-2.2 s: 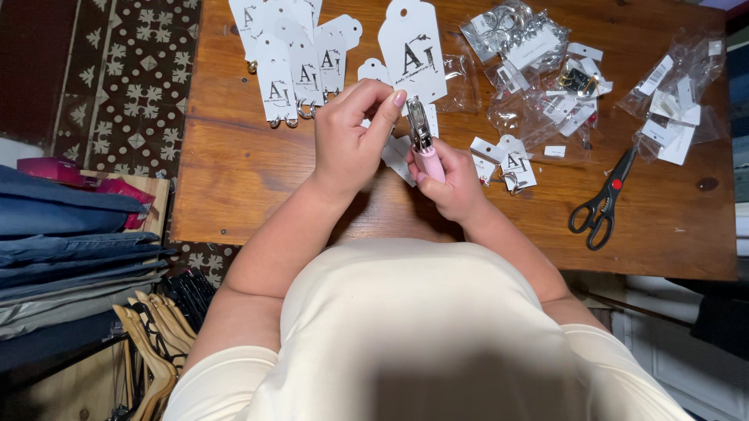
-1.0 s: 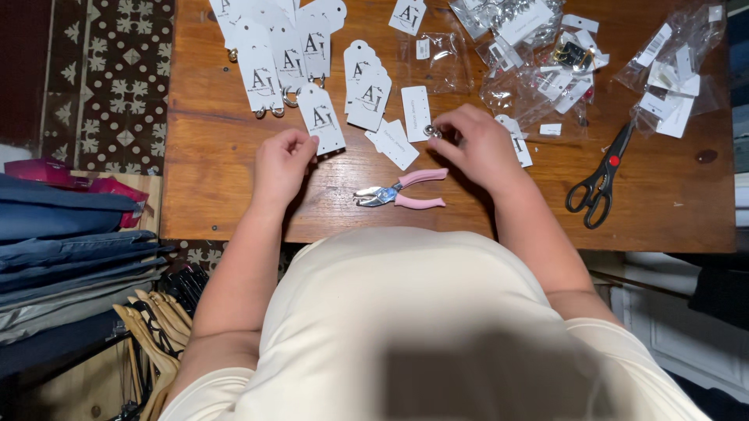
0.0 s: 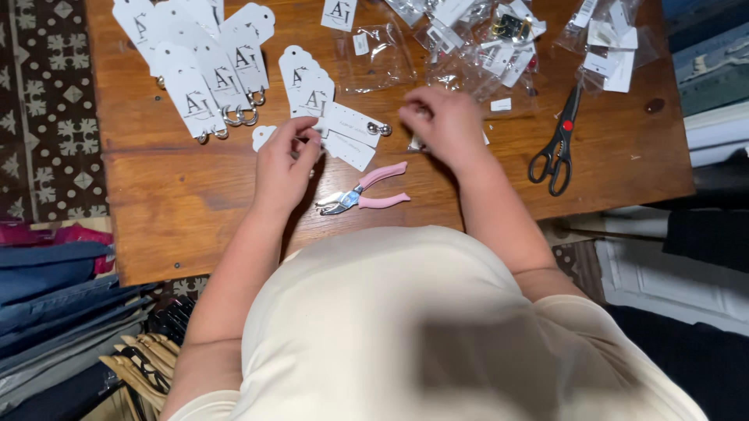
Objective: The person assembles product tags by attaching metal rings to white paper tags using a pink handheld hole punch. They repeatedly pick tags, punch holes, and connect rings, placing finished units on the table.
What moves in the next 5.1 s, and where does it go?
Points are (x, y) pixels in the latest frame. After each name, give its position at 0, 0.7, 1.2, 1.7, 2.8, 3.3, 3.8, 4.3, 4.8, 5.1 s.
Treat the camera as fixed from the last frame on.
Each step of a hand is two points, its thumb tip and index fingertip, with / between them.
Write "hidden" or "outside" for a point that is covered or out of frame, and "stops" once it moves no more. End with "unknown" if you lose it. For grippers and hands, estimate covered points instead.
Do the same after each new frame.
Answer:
small clear plastic earring bag: (418, 143) (429, 126) (389, 130) (371, 149) (390, 126) (390, 153) (387, 162) (392, 177) (394, 166) (389, 140)
small white earring card: hidden (425, 139) (386, 133) (372, 147) (389, 120) (391, 144) (384, 158) (390, 177) (391, 170) (383, 140)
left hand: (314, 141)/(314, 122) (307, 141)/(310, 130) (385, 148)/(379, 113) (385, 164)/(376, 123) (372, 139)/(375, 134) (384, 145)/(392, 119) (368, 147)/(367, 141) (374, 168)/(365, 168) (381, 158)/(368, 161) (364, 140)/(357, 132)
right hand: (402, 112)/(405, 102) (431, 149)/(426, 109) (399, 141)/(402, 147) (381, 143)/(393, 149) (400, 119)/(403, 116) (395, 144)/(402, 141) (396, 143)/(398, 149) (383, 144)/(390, 157) (378, 134)/(380, 143) (395, 112)/(398, 119)

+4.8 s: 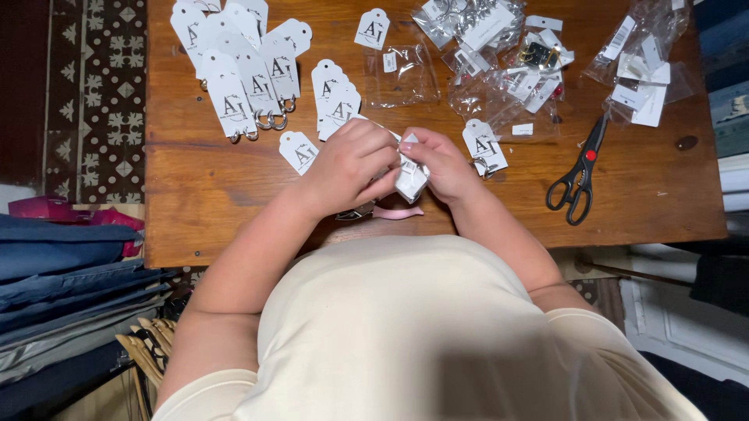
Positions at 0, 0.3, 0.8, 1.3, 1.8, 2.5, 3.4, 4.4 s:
small clear plastic earring bag: (411, 173) (406, 149) (420, 147) (419, 140) (422, 137) (431, 141) (440, 136) (450, 128)
small white earring card: (410, 179) (404, 150) (419, 150) (416, 140) (413, 139) (394, 128) (385, 124) (389, 140)
small red earring: hidden hidden hidden hidden hidden hidden (383, 124) (383, 148)
left hand: (400, 166)/(388, 168) (386, 148)/(380, 140) (387, 156)/(384, 167) (393, 141)/(396, 137) (397, 146)/(401, 135) (381, 131)/(381, 132) (372, 132)/(374, 136) (386, 150)/(389, 137)
right hand: (401, 145)/(402, 154) (419, 125)/(421, 132) (433, 120)/(432, 128) (439, 121)/(436, 128) (433, 120)/(436, 131) (434, 125)/(437, 136) (435, 128)/(444, 110) (397, 145)/(395, 137)

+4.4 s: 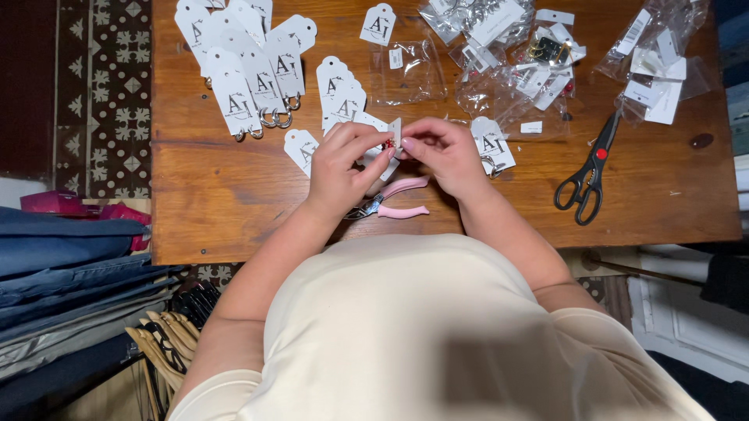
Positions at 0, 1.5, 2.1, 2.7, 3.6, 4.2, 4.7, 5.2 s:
small white earring card: (394, 137) (394, 163) (395, 170) (360, 169) (352, 171) stops
small red earring: (387, 145) (387, 169) (392, 174) (370, 146) hidden hidden hidden hidden
left hand: (391, 147)/(394, 135) (396, 164)/(398, 164) (396, 175)/(396, 171) (368, 145)/(368, 137) (308, 185)/(301, 186) (293, 179)/(288, 178) (284, 178)/(281, 172) (298, 182)/(297, 178)
right hand: (402, 142)/(400, 134) (396, 154)/(401, 157) (396, 168)/(401, 171) (423, 131)/(424, 128) (329, 131)/(322, 133) (328, 169)/(284, 128) (329, 170)/(286, 128) (324, 162)/(298, 124)

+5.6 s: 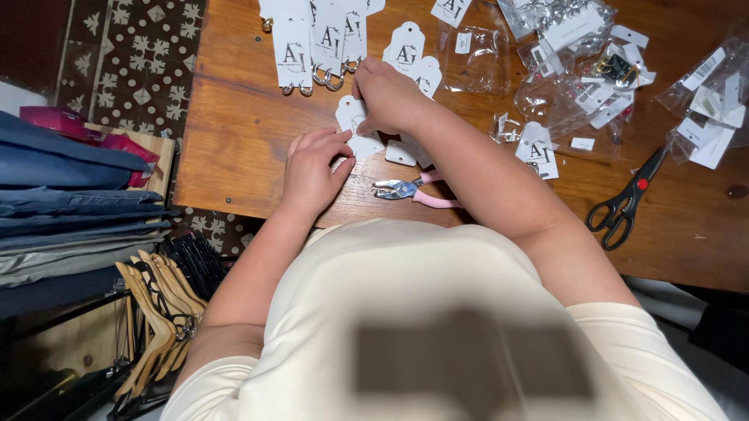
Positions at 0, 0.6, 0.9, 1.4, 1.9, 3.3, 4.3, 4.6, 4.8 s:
white logo tag with brown back: (357, 126) (371, 104) (374, 107) (390, 172) (402, 186) (408, 175) (423, 187) stops
left hand: (351, 159)/(349, 158) (350, 141)/(346, 131) (348, 136)/(344, 130) (354, 154)/(356, 148) (363, 169)/(363, 169) (382, 159)/(379, 162) (394, 163)/(388, 171) (395, 164)/(389, 168) (400, 164)/(390, 169)
right hand: (362, 135)/(360, 99) (377, 101)/(384, 94) (381, 104)/(388, 97) (441, 207)/(401, 160) (387, 122)/(392, 119) (396, 148)/(390, 149) (398, 169)/(405, 162) (407, 168)/(409, 156) (405, 168)/(409, 158)

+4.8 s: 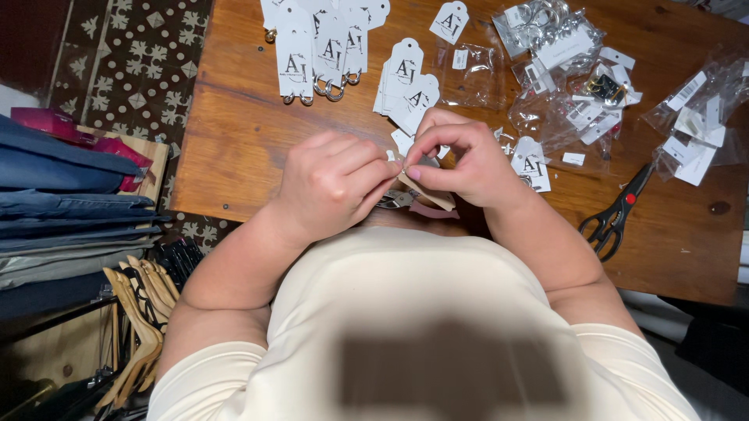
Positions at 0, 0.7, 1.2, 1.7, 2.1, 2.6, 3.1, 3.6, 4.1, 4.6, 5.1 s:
white logo tag with brown back: (427, 191) (437, 148) (411, 126) (376, 125) (377, 118) stops
small white earring card: (397, 161) (397, 161) (397, 161) (397, 161) (397, 161) (410, 131) (415, 132) (416, 132) (422, 133) (425, 131) (407, 139)
small red earring: hidden (380, 144) (379, 157) (360, 157) stops
left hand: (398, 169)/(388, 175) (382, 149)/(379, 139) (373, 140)/(375, 127) (351, 138)/(347, 152) (352, 132)/(350, 131) (403, 141)/(402, 139) (406, 146)/(413, 142) (412, 145)/(405, 146) (421, 146)/(410, 147) (408, 129)/(403, 130) (322, 122)/(322, 124)
right hand: (402, 174)/(407, 164) (492, 160)/(424, 115) (408, 131)/(408, 125) (472, 129)/(473, 122) (490, 137)/(490, 130) (419, 145)/(421, 136) (419, 145)/(419, 137) (417, 152)/(421, 140) (420, 145)/(427, 140) (439, 129)/(433, 126) (432, 133)/(427, 129)

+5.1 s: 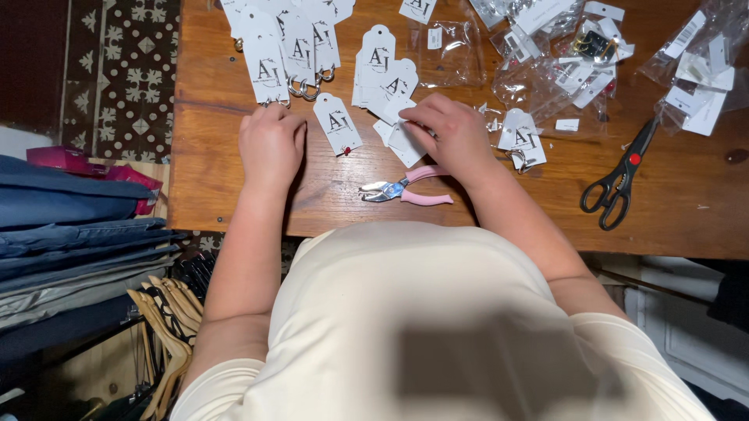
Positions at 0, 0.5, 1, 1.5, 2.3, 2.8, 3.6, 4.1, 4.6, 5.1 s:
white logo tag with brown back: (337, 124) (337, 124) (344, 116) (345, 110) (343, 111) (346, 108) (335, 117) (348, 106) (366, 104) (374, 102)
small red earring: (346, 151) (346, 151) (351, 146) (377, 144) (383, 143) hidden hidden hidden hidden hidden
small red earring: hidden hidden (380, 128) (381, 127) (394, 126) (398, 121) hidden hidden hidden hidden
left hand: (302, 125)/(302, 127) (299, 128)/(302, 117) (343, 126)/(335, 130) (349, 118)/(350, 126) (354, 116)/(351, 124) (336, 96)/(347, 99) (307, 114)/(311, 115) (366, 127)/(366, 120) (373, 131)/(377, 125) (374, 131)/(378, 127)
right hand: (409, 122)/(403, 118) (407, 124)/(401, 120) (391, 127)/(377, 121) (390, 128)/(381, 127) (391, 128)/(390, 129) (395, 128)/(400, 119) (379, 123)/(380, 114) (385, 119)/(386, 109) (388, 129)/(389, 115) (385, 132)/(387, 117)

